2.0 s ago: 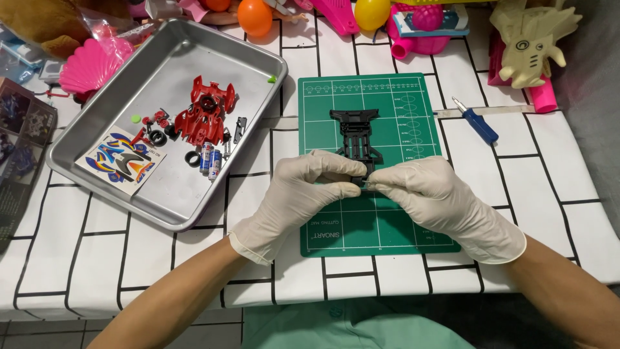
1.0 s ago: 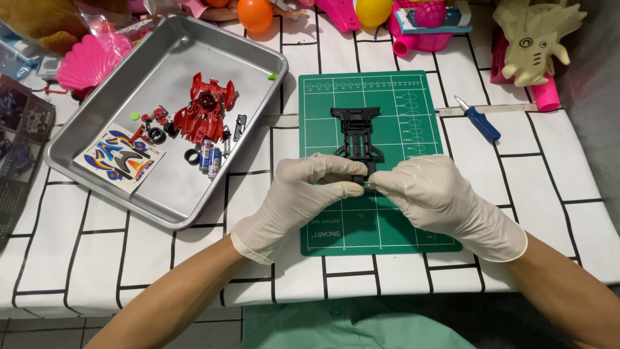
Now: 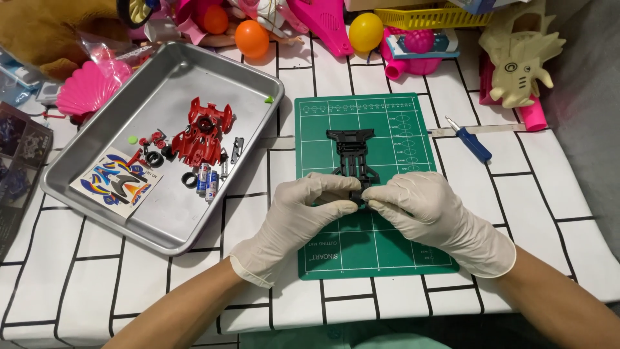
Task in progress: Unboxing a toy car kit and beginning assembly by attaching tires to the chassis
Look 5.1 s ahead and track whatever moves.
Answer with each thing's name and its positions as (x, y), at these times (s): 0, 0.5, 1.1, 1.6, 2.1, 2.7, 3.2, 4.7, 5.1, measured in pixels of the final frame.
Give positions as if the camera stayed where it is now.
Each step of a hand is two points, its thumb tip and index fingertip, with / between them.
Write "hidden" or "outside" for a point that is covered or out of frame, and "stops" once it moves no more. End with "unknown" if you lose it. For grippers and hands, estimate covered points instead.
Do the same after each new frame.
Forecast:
small black wheel hub: (360, 198) (359, 198) (361, 201) (364, 206) (362, 203) (364, 208) (363, 207) hidden (361, 211)
left hand: (357, 206)/(356, 179) (357, 206)/(356, 182) (356, 206)/(358, 183) (357, 208)/(360, 188) (356, 209)/(357, 189) (359, 210)/(361, 190) (356, 212)/(359, 191) (365, 219)/(369, 206) (358, 218)/(360, 201)
right hand: (369, 195)/(361, 193) (370, 198)/(359, 198) (373, 200)/(363, 197) (376, 207)/(362, 205) (376, 203)/(361, 198) (377, 209)/(362, 204) (374, 208)/(360, 203) (373, 212)/(359, 208) (370, 211)/(357, 208)

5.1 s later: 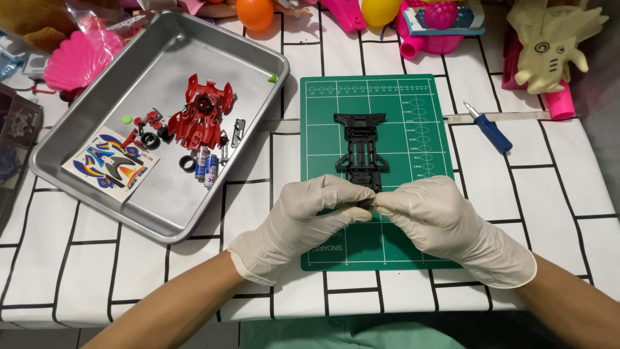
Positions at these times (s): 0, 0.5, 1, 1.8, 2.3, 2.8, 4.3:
small black wheel hub: (371, 204) (372, 206) (380, 185) stops
black rubber tire: (203, 103) (203, 103) (203, 103) (199, 104) (197, 96) (196, 94) (370, 189)
left hand: (368, 210)/(371, 193) (369, 216)/(370, 189) (190, 106)/(202, 82) (200, 117)/(211, 98) (200, 103)/(202, 87) (191, 101)/(202, 85) (369, 201)/(375, 176)
right hand: (381, 203)/(367, 200) (379, 203)/(370, 198) (388, 189)/(388, 183) (386, 190)/(387, 184) stops

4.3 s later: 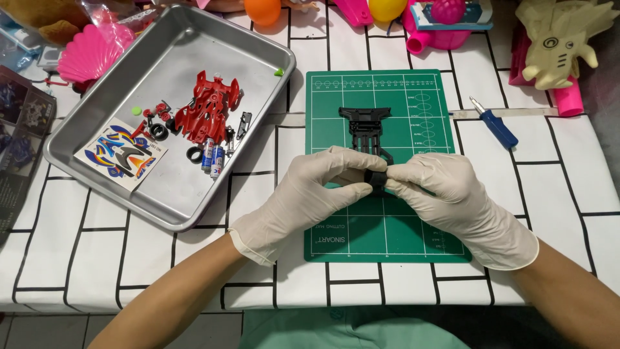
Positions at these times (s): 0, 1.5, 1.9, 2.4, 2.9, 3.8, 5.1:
right hand: (385, 182)/(387, 174) (385, 184)/(379, 184) (388, 183)/(380, 185) (388, 184)/(377, 181) stops

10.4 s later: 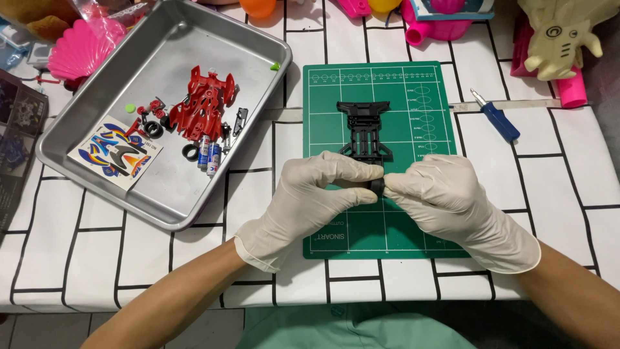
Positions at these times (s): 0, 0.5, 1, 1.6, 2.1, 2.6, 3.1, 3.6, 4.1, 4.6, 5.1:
small black wheel hub: (382, 186) (382, 189) (381, 190) (381, 192) (380, 190) (382, 176) (380, 180) (380, 175) stops
black rubber tire: (377, 186) (376, 189) (376, 190) (376, 192) (376, 190) (378, 176) (375, 180) (375, 175) stops
left hand: (380, 197)/(377, 167) (380, 201)/(378, 172) (382, 204)/(379, 174) (382, 204)/(377, 174) (383, 201)/(379, 173) (382, 186)/(379, 157) (380, 191)/(378, 163) (380, 188)/(379, 156) (374, 179)/(372, 148) (376, 186)/(375, 154) (379, 187)/(379, 159)
right hand: (386, 177)/(373, 176) (384, 180)/(372, 180) (384, 181)/(371, 182) (383, 182)/(370, 182) (383, 182)/(372, 182) (383, 174)/(382, 172) (386, 175)/(378, 177) (386, 171)/(380, 173) (391, 168)/(389, 174) stops

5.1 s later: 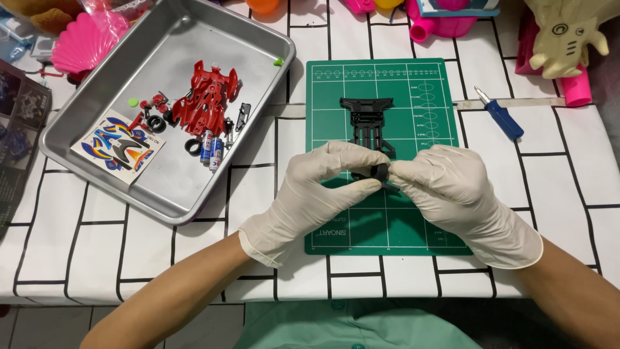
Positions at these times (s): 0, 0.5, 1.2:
left hand: (382, 183)/(382, 155) (384, 191)/(394, 166) (373, 177)/(370, 161)
right hand: (394, 165)/(389, 170) (392, 166)/(386, 174) (389, 166)/(396, 189)

